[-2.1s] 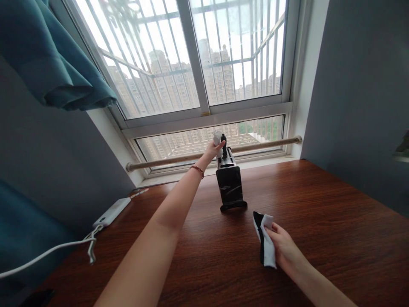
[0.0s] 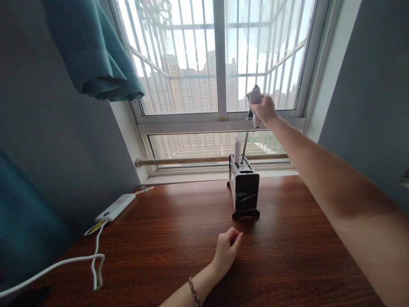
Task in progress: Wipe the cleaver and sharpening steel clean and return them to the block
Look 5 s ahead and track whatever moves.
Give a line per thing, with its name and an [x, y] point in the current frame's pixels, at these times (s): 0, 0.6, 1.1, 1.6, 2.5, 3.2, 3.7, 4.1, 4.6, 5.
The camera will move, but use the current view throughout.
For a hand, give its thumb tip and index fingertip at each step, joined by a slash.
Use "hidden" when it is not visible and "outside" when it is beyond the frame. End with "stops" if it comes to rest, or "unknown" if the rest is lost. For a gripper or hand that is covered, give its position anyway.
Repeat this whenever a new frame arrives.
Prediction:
black-handled sharpening steel: [247, 130] [283, 230] [276, 256] [277, 252] [270, 245] [270, 249] stops
white and black cloth: [255, 105] [266, 254] outside [292, 273] hidden [308, 229] [308, 228] [303, 233] [295, 240] [290, 250]
left hand: [242, 234]/[239, 245] [256, 245]/[264, 257] [275, 284]/[280, 277] [270, 271]/[276, 268] [264, 260]/[257, 266] [265, 264]/[256, 271] [264, 265]/[256, 271] [257, 258]/[261, 278] [267, 268]/[259, 276] [264, 261]/[262, 276]
right hand: [251, 103]/[254, 101] [278, 258]/[263, 245] outside [291, 252]/[282, 252] unknown

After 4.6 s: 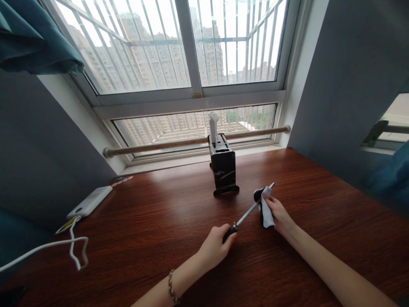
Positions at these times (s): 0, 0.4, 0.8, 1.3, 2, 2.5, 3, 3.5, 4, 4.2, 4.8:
white and black cloth: [265, 207] [260, 216] [253, 228] [251, 235] [251, 236] [251, 237] [253, 231] [254, 227] [268, 205] [272, 201] [279, 194]
right hand: [261, 196]/[261, 197] [256, 204]/[253, 203] [247, 215]/[244, 214] [242, 226]/[240, 220] [243, 226]/[241, 221] [242, 228]/[239, 222] [245, 220]/[243, 217] [247, 216]/[245, 213] [263, 194]/[262, 192] [268, 190]/[268, 189] [276, 184]/[277, 184]

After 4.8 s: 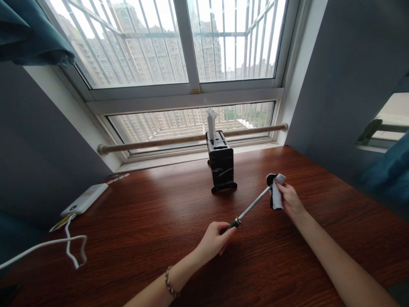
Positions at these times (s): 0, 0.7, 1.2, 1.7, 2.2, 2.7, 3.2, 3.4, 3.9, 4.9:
black-handled sharpening steel: [243, 214] [242, 215] [243, 213] [244, 217] [247, 219] [235, 206] [245, 214] [243, 214] [241, 212] [246, 221]
white and black cloth: [276, 191] [270, 194] [253, 221] [250, 229] [253, 232] [253, 219] [249, 234] [251, 232] stops
left hand: [236, 227]/[232, 239] [236, 227]/[232, 239] [236, 226]/[232, 237] [237, 231]/[233, 240] [236, 229]/[238, 247] [229, 222]/[229, 228] [230, 232]/[231, 233] [235, 231]/[233, 236] [234, 227]/[230, 236] [231, 233]/[234, 254]
right hand: [273, 181]/[274, 181] [268, 186]/[268, 186] [246, 211]/[243, 207] [241, 223]/[238, 213] [241, 226]/[241, 219] [249, 208]/[246, 207] [242, 224]/[240, 222] [242, 223]/[239, 220] [244, 218]/[240, 215] [241, 221]/[240, 220]

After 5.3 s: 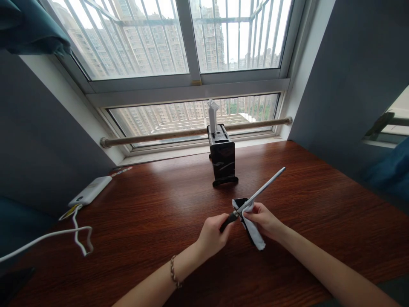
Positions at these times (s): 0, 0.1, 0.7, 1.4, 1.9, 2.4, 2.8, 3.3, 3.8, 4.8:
white and black cloth: [251, 224] [251, 225] [253, 216] [263, 201] [271, 192] [277, 188] [278, 187] [278, 187] [281, 183] [256, 213]
left hand: [233, 222]/[233, 225] [232, 224]/[233, 226] [234, 221]/[231, 227] [234, 219]/[230, 226] [235, 220]/[232, 227] [236, 221]/[230, 230] [236, 219]/[232, 234] [235, 222]/[230, 233] [235, 221]/[232, 232] [237, 221]/[235, 226]
right hand: [243, 215]/[240, 211] [242, 217]/[240, 212] [247, 207]/[247, 202] [260, 190]/[260, 188] [269, 181]/[271, 178] [276, 177]/[277, 173] [277, 177]/[278, 174] [278, 178]/[279, 175] [283, 174]/[283, 173] [252, 198]/[251, 194]

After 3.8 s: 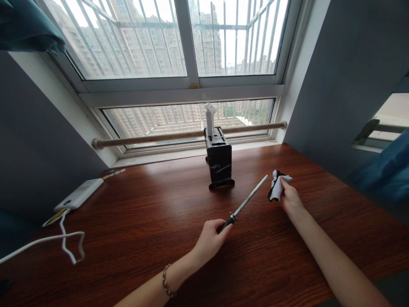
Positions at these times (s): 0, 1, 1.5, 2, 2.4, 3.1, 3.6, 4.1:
white and black cloth: [277, 186] [252, 216] [264, 199] [272, 190] [273, 190] [254, 212] [246, 229] [247, 228]
left hand: [232, 224]/[228, 236] [234, 224]/[232, 230] [231, 225]/[230, 231] [227, 225]/[225, 226] [222, 222]/[222, 221] [224, 222]/[223, 224] [231, 221]/[232, 234] [230, 217]/[233, 224]
right hand: [278, 176]/[278, 175] [248, 201]/[247, 197] [261, 185]/[263, 185] [272, 178]/[274, 178] [275, 179]/[275, 176] [251, 196]/[249, 196] [240, 215]/[240, 213] [240, 212]/[239, 213]

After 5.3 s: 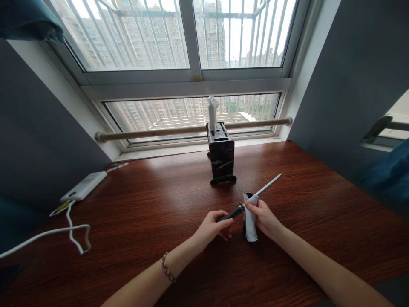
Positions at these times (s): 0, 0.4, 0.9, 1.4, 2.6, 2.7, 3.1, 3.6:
black-handled sharpening steel: [247, 203] [246, 199] [242, 191] [201, 184] [205, 87] [206, 88] [208, 91] [215, 90]
white and black cloth: [250, 217] [265, 196] [276, 188] [256, 226] [250, 228] stops
left hand: [234, 220]/[233, 223] [225, 210]/[230, 225] [218, 199]/[217, 196] [163, 163]/[166, 161] [191, 32]/[183, 41] [196, 37]/[188, 47] [210, 52]/[203, 56] [221, 50]/[217, 51]
right hand: [246, 202]/[247, 203] [264, 183]/[264, 183] [277, 176]/[276, 175] [244, 207]/[242, 210] [239, 210]/[239, 220] [239, 210]/[239, 219] [239, 210]/[238, 219] [241, 208]/[241, 217]

